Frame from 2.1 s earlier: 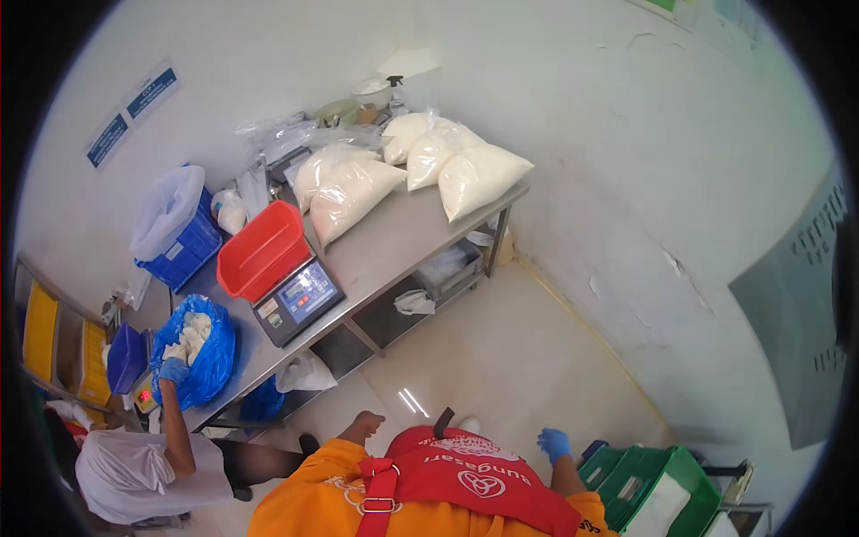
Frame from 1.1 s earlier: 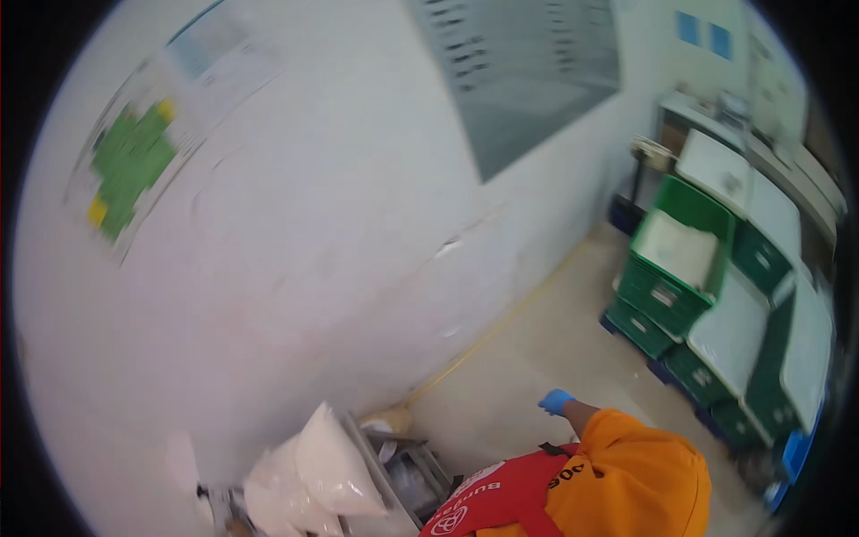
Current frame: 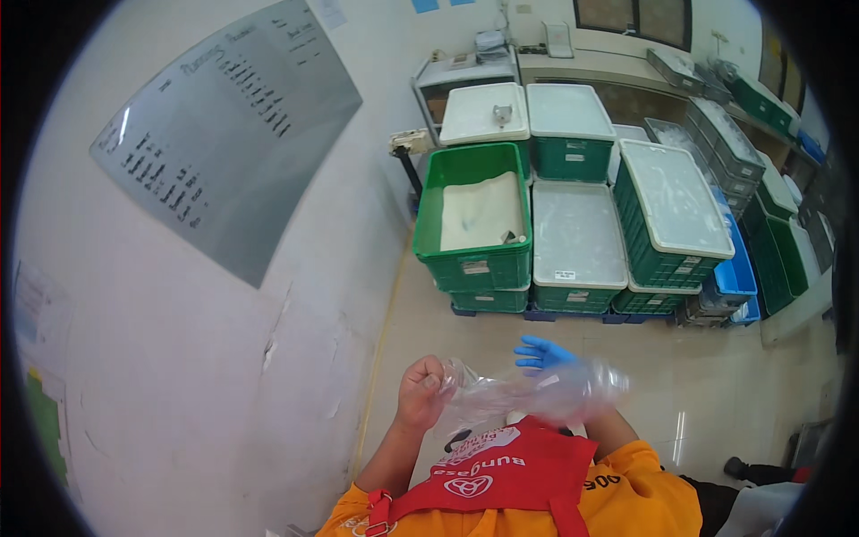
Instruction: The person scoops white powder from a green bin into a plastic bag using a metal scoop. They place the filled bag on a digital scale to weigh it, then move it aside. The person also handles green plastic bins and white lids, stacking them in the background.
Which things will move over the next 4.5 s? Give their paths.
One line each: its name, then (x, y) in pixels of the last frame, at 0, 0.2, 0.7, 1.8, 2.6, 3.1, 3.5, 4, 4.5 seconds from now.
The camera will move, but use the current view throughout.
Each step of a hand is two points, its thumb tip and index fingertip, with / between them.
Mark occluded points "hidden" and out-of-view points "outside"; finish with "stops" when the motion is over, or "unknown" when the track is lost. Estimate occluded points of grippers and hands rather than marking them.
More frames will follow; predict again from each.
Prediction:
clear plastic bag: (530, 391) (510, 369) (418, 346) (419, 242) (425, 288) (364, 301) (355, 269) (364, 265) (397, 136)
large shiny metal scoop: (511, 239) (511, 239) (511, 239) (511, 239) (511, 239) (509, 249) (519, 236) (508, 200) (490, 189)
left hand: (434, 378)/(433, 386) (408, 333)/(414, 348) (345, 319)/(358, 335) (417, 275)/(426, 242) (395, 300)/(395, 275) (344, 281)/(336, 291) (331, 274)/(322, 269) (331, 257)/(327, 261) (388, 152)/(375, 129)
right hand: (542, 343)/(523, 341) (588, 350)/(550, 327) (469, 331)/(465, 328) (461, 283)/(458, 274) (415, 306)/(416, 299) (516, 257)/(521, 259) (516, 250)/(522, 255) (507, 216)/(512, 222) (497, 206)/(506, 208)

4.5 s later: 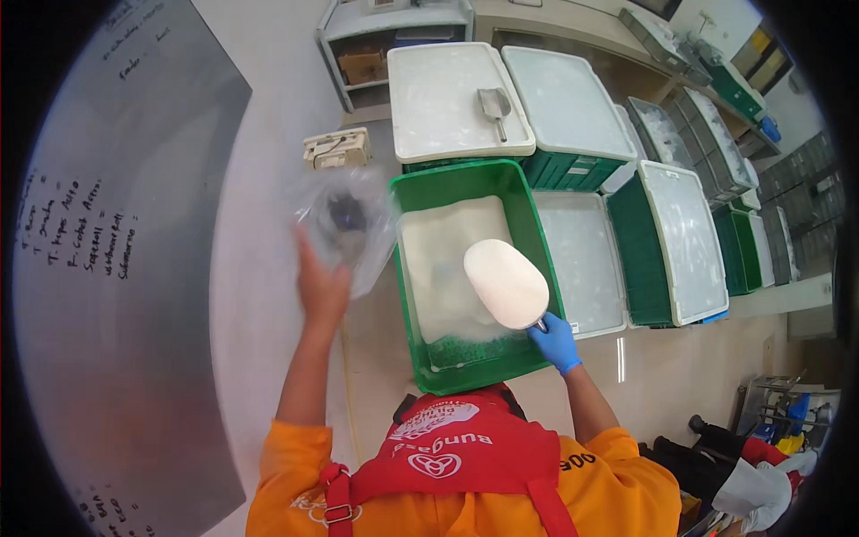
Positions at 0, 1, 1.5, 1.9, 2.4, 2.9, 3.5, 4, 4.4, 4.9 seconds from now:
clear plastic bag: (346, 228) (367, 305) (385, 290) (390, 290) (395, 304) (394, 319) (393, 334) (408, 328) (406, 314) (407, 302)
large shiny metal scoop: (507, 285) (438, 255) (453, 317) (470, 251) (491, 245) (507, 300) (431, 283) (490, 322) (496, 311) (486, 224)
left hand: (336, 266)/(296, 224) (345, 307)/(340, 247) (347, 326)/(339, 282) (365, 340)/(338, 299) (376, 359)/(357, 306) (379, 363)/(364, 305) (396, 377)/(388, 315) (386, 373)/(371, 310) (385, 366)/(365, 312) (393, 354)/(365, 312)
right hand: (530, 325)/(536, 319) (506, 258)/(516, 255) (437, 339)/(437, 344) (467, 273)/(470, 280) (498, 287)/(503, 289) (543, 338)/(551, 335) (483, 289)/(489, 286) (478, 340)/(476, 343) (489, 338)/(489, 341) (494, 248)/(499, 252)

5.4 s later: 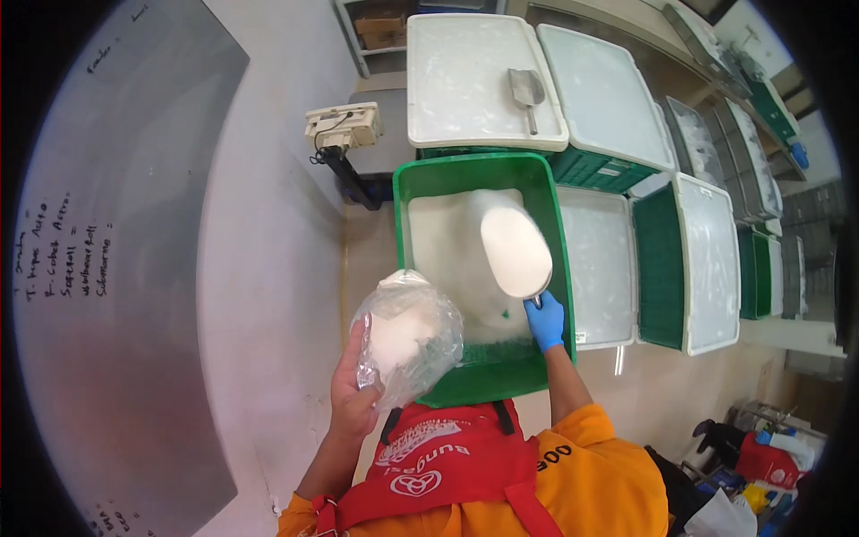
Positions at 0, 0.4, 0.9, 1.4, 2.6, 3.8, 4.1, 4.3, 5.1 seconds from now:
clear plastic bag: (407, 337) (395, 353) (372, 371) (392, 351) (402, 340) (377, 371) (392, 357) (399, 346) (400, 327)
large shiny metal scoop: (517, 252) (526, 325) (438, 323) (522, 295) (496, 226) (457, 329) (529, 286) (511, 323) (476, 225)
left hand: (380, 390)/(366, 322) (375, 397)/(365, 327) (382, 413)/(382, 345) (377, 405)/(367, 336) (382, 404)/(362, 348) (370, 419)/(364, 353) (375, 415)/(366, 348) (379, 409)/(359, 350) (397, 421)/(384, 367)
right hand: (528, 299)/(535, 298) (555, 373)/(566, 366) (478, 330)/(481, 322) (517, 326)/(520, 332) (506, 270)/(509, 274) (527, 347)/(542, 330) (529, 308)/(522, 325) (506, 335)/(496, 340) (488, 249)/(496, 254)

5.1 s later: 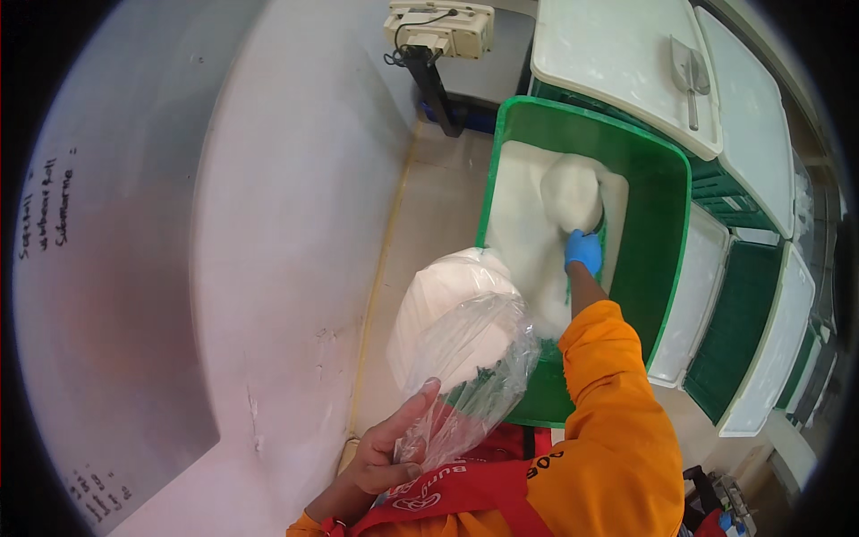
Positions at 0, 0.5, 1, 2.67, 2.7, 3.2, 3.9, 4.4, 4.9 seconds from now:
clear plastic bag: (460, 342) (472, 372) (443, 425) (449, 377) (448, 378) (456, 350) (452, 407) (432, 424) (411, 420)
large shiny metal scoop: (574, 199) (554, 206) (615, 326) (544, 292) (543, 299) (530, 180) (613, 280) (620, 370) (473, 414)
left hand: (419, 469)/(423, 396) (430, 466)/(425, 388) (412, 476)/(419, 388) (413, 461)/(417, 378) (412, 461)/(417, 379) (412, 461)/(423, 392) (407, 467)/(422, 396) (398, 468)/(413, 400) (400, 454)/(403, 386)
right hand: (581, 232)/(585, 240) (558, 248)/(551, 260) (623, 390)/(627, 385) (543, 317)/(555, 316) (545, 330)/(558, 329) (520, 211)/(521, 219) (604, 335)/(615, 324) (617, 433)/(630, 415) (530, 442)/(540, 436)

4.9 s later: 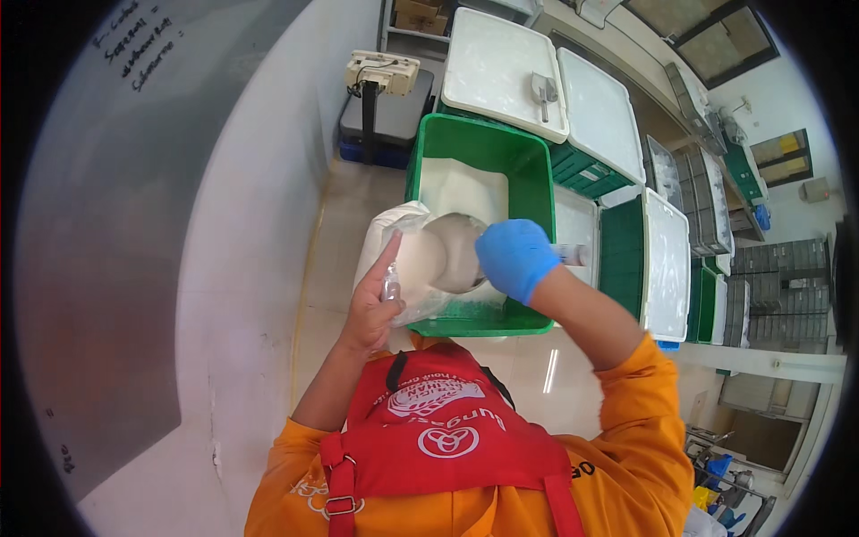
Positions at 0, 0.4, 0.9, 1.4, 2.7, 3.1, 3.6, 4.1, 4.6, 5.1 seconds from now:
clear plastic bag: (409, 264) (414, 261) (417, 255) (402, 260) outside outside outside outside stops
large shiny metal scoop: (450, 254) (531, 253) (493, 294) (489, 282) hidden hidden hidden hidden hidden hidden
left hand: (404, 307)/(400, 240) (392, 306)/(391, 244) (393, 297)/(391, 242) (356, 299)/(355, 238) unknown
right hand: (493, 259)/(497, 258) (579, 276)/(578, 279) (514, 302)/(511, 295) (462, 229)/(459, 227) outside outside outside outside outside outside

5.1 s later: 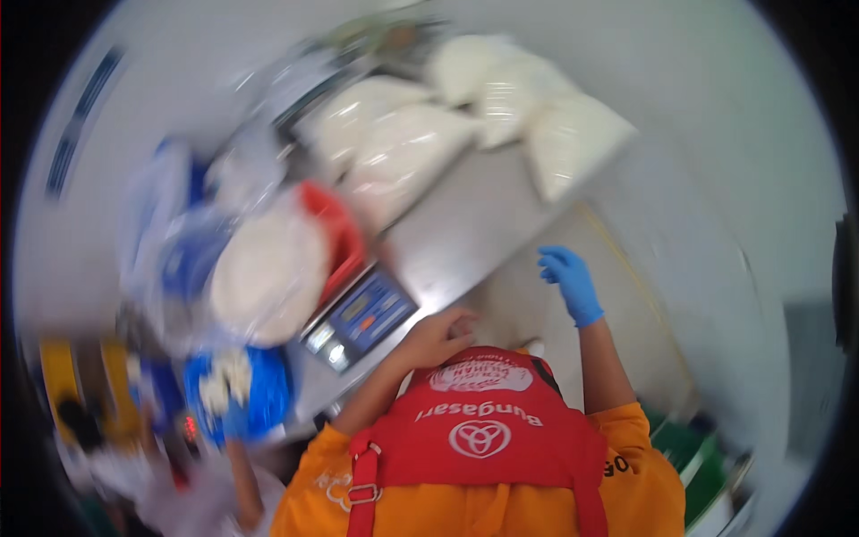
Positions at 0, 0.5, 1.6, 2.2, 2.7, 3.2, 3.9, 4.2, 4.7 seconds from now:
large shiny metal scoop: hidden hidden (718, 446) (305, 219) (293, 227) (286, 200) (299, 240) (294, 222) (304, 204)
left hand: (470, 340)/(471, 319) (569, 333)/(574, 316) (594, 395)/(598, 374) (384, 418)/(365, 407) (414, 430)/(398, 418) (407, 418)/(389, 406) (403, 421)/(387, 409) unknown
right hand: (548, 259)/(541, 252) (693, 449)/(690, 449) (685, 461)/(689, 459) (383, 212)/(384, 191) (353, 215)/(354, 192) (358, 198)/(373, 171) (346, 238)/(352, 218) (352, 231)/(363, 207) (379, 218)/(393, 190)

